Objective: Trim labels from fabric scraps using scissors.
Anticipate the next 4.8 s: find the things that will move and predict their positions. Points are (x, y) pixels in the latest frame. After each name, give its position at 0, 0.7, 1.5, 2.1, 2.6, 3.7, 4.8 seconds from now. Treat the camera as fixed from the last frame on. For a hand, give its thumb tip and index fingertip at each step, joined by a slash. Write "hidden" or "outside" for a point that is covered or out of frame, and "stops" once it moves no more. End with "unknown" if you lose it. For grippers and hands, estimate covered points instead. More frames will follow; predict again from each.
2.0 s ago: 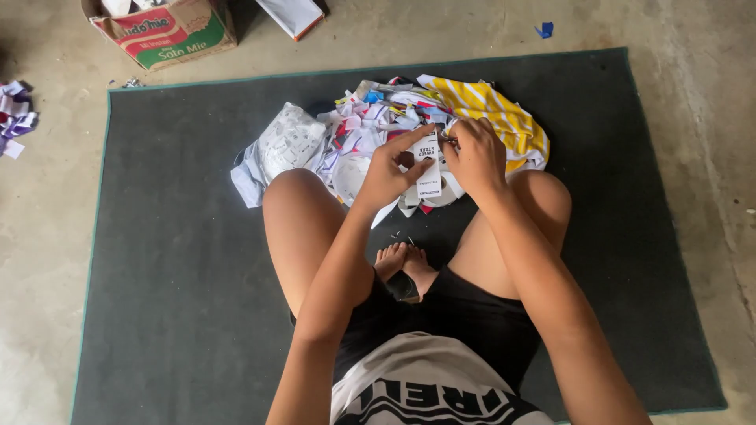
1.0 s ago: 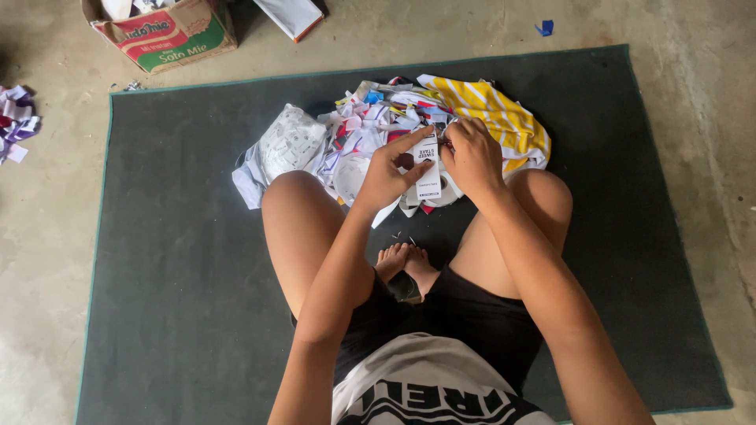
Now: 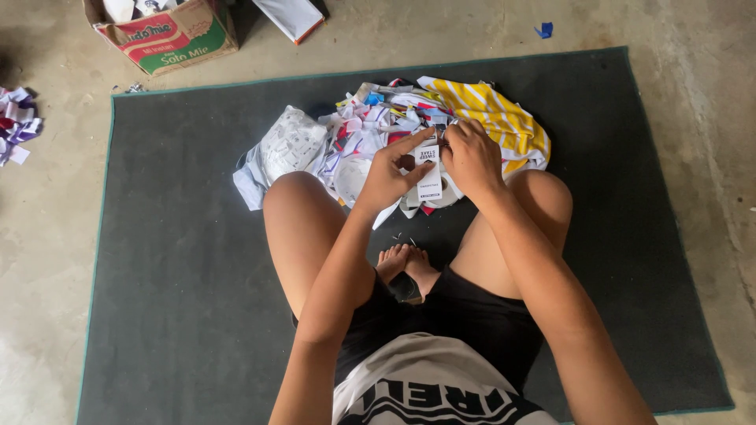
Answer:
red-handled thread snips: (445, 141) (443, 141) (443, 140) (465, 128) (499, 123) (435, 170) (446, 143)
long white label strip: (386, 215) (388, 214) (387, 215) (386, 212) (428, 166) (410, 176) (392, 201)
white printed label: (429, 171) (430, 174) (430, 174) (422, 169) (395, 162) hidden hidden
white printed label: hidden hidden hidden hidden hidden (402, 129) (420, 168)
left hand: (431, 169)/(434, 129) (434, 167)/(437, 129) (434, 169)/(437, 130) (424, 162)/(423, 119) (402, 172)/(396, 136) (409, 139)/(406, 109) (425, 165)/(422, 124)
right hand: (447, 148)/(452, 146) (447, 150)/(449, 146) (447, 149)/(449, 145) (439, 130)/(453, 134) (460, 128)/(482, 127) (422, 185)/(430, 174) (445, 144)/(452, 144)

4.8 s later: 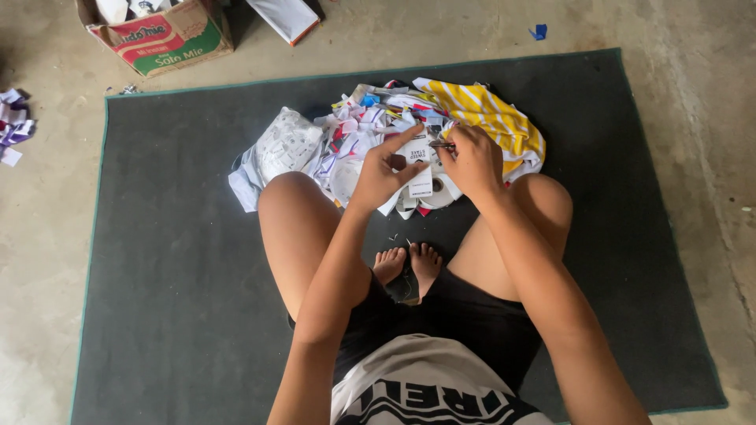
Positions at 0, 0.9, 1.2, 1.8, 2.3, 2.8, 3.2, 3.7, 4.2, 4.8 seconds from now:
red-handled thread snips: (444, 144) (438, 147) (439, 147) (437, 146) (436, 146) (436, 146) (436, 147) (436, 148) (460, 131) (490, 124)
long white label strip: (391, 202) (390, 205) (391, 205) (390, 206) (390, 206) (390, 207) (390, 207) (390, 208) (390, 206) (424, 174)
white printed label: (419, 169) (420, 172) (420, 171) (421, 172) (422, 173) (422, 174) (423, 174) (424, 175) (420, 174) (367, 173)
left hand: (424, 167)/(421, 125) (425, 173)/(428, 131) (426, 173)/(427, 133) (427, 174)/(428, 133) (428, 174)/(427, 133) (430, 174)/(428, 132) (430, 175)/(428, 132) (433, 175)/(431, 133) (429, 174)/(429, 129) (373, 180)/(365, 156)
right hand: (443, 145)/(451, 145) (439, 152)/(445, 152) (438, 153)/(445, 151) (438, 151)/(444, 151) (439, 151)/(443, 150) (441, 152)/(446, 151) (441, 152)/(445, 151) (441, 151)/(445, 152) (436, 136)/(447, 133) (456, 130)/(467, 121)

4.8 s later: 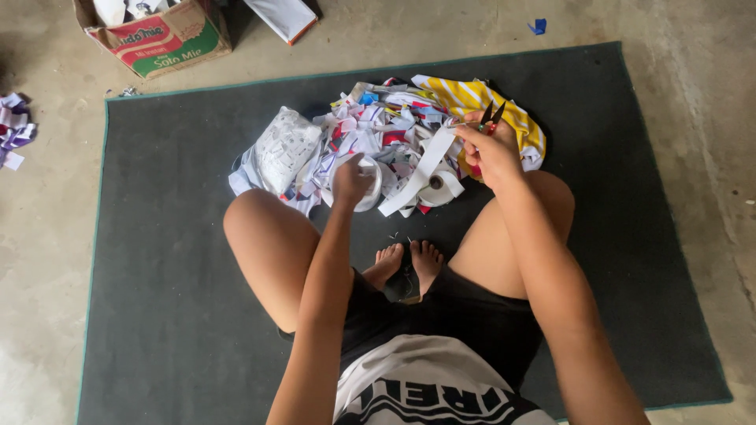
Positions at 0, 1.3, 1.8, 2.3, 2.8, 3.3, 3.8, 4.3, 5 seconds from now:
red-handled thread snips: (489, 122) (462, 135) (480, 108) (468, 110) (453, 138) (437, 142) stops
long white label strip: (423, 172) (417, 164) (428, 166) (409, 124) (416, 135) stops
white printed label: hidden (407, 131) (421, 131) (419, 164) (422, 175) stops
left hand: (372, 179)/(365, 155) (412, 144)/(398, 103) (428, 145)/(417, 90) (418, 156)/(403, 105) (421, 166)/(415, 128) stops
right hand: (455, 128)/(466, 118) (458, 147)/(460, 145) (472, 109)/(474, 103) (465, 114)/(466, 112) (446, 135)/(460, 138) (436, 144)/(441, 144) (435, 151)/(440, 146) stops

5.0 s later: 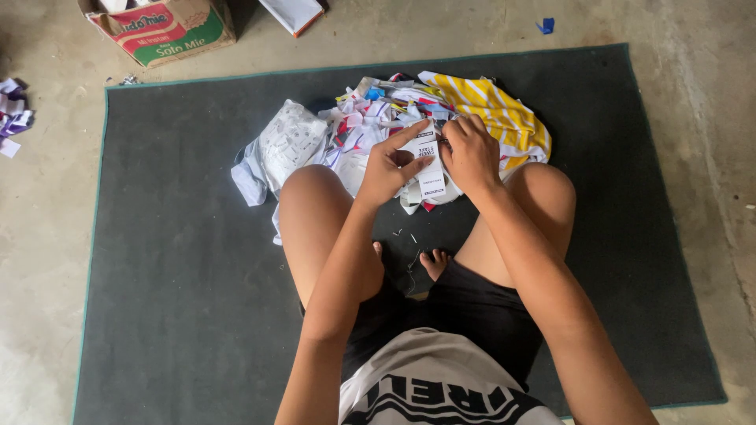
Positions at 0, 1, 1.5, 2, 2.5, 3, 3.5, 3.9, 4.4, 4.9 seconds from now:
red-handled thread snips: (443, 138) (442, 139) (439, 138) (438, 137) (463, 119) (478, 122) (473, 122) (457, 129) (439, 143) (449, 131)
long white label strip: (425, 130) (425, 131) (427, 132) (425, 131) (425, 129) (431, 151) (416, 164) (409, 170) (405, 189) (408, 196)
white printed label: (430, 169) (431, 169) (431, 171) (430, 170) (428, 169) (410, 163) hidden hidden hidden hidden
left hand: (428, 160)/(426, 121) (429, 161)/(426, 122) (430, 162)/(428, 123) (430, 162)/(428, 124) (428, 161)/(425, 119) (420, 164)/(417, 125) (367, 167)/(363, 146) (407, 150)/(403, 133) (397, 150)/(386, 121) (410, 157)/(395, 120)
right hand: (442, 144)/(449, 139) (443, 144)/(448, 141) (444, 148)/(445, 140) (443, 147)/(445, 142) (447, 123)/(461, 126) (443, 129)/(454, 118) (439, 129)/(451, 118) (434, 143)/(441, 129) (424, 160)/(429, 150) (441, 139)/(446, 138)

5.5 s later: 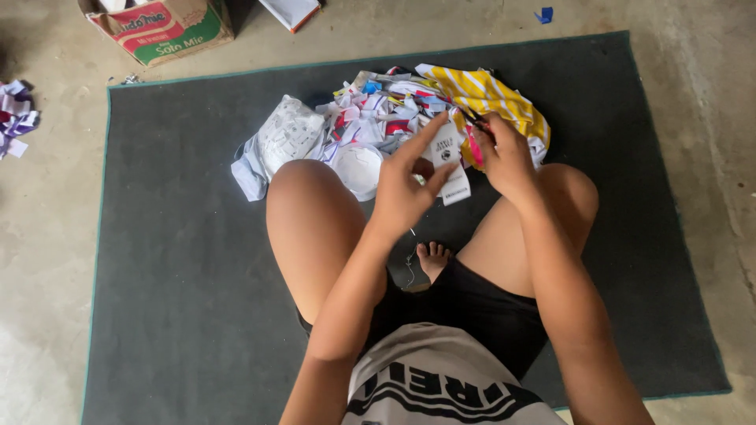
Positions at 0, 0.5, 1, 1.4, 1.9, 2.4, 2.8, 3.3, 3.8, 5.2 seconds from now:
red-handled thread snips: (478, 122) (482, 130) (487, 142) (475, 145) (471, 147) (468, 148) stops
white printed label: (449, 165) (440, 172) (444, 171) (441, 175) (443, 182) stops
left hand: (452, 166)/(444, 111) (446, 178)/(434, 116) (446, 167)/(443, 125) (442, 171)/(444, 128) (444, 178)/(452, 138) stops
right hand: (476, 130)/(478, 126) (463, 126)/(479, 131) (480, 141)/(499, 150) (476, 142)/(484, 149) (472, 147)/(479, 149) (469, 148)/(475, 150) stops

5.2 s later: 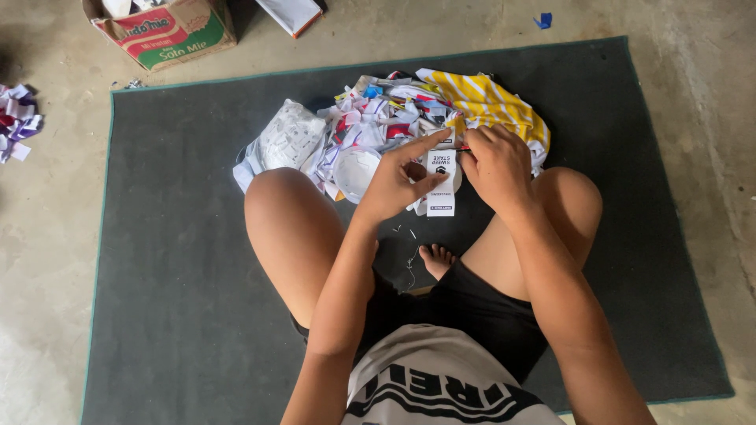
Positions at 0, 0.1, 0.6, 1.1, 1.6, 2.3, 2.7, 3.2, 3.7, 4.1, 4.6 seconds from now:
red-handled thread snips: (463, 146) (463, 147) (462, 146) (461, 146) (479, 138) (488, 119) (484, 122) (466, 140) (436, 170) (463, 154) (455, 102)
long white label strip: (419, 207) (419, 207) (419, 207) (419, 207) (412, 200) (443, 157) (446, 157) (435, 168) (409, 182) (414, 178) (418, 125)
white printed label: (441, 182) (442, 182) (441, 182) (440, 182) (434, 177) (408, 151) (365, 167) hidden hidden hidden hidden
left hand: (444, 178)/(451, 132) (444, 178)/(451, 131) (443, 177)/(450, 132) (443, 177)/(450, 131) (438, 172)/(441, 122) (419, 158)/(397, 117) (369, 169)/(357, 151) (402, 154)/(394, 137) (390, 163)/(375, 131) (411, 184)/(401, 133) (417, 99)/(421, 69)
right hand: (467, 149)/(470, 147) (466, 150)/(470, 147) (466, 151)/(471, 149) (465, 151)/(469, 148) (461, 137)/(475, 144) (462, 131)/(472, 137) (458, 133)/(469, 139) (444, 146)/(459, 154) (417, 185)/(426, 180) (440, 161)/(447, 152) (429, 108)/(442, 101)

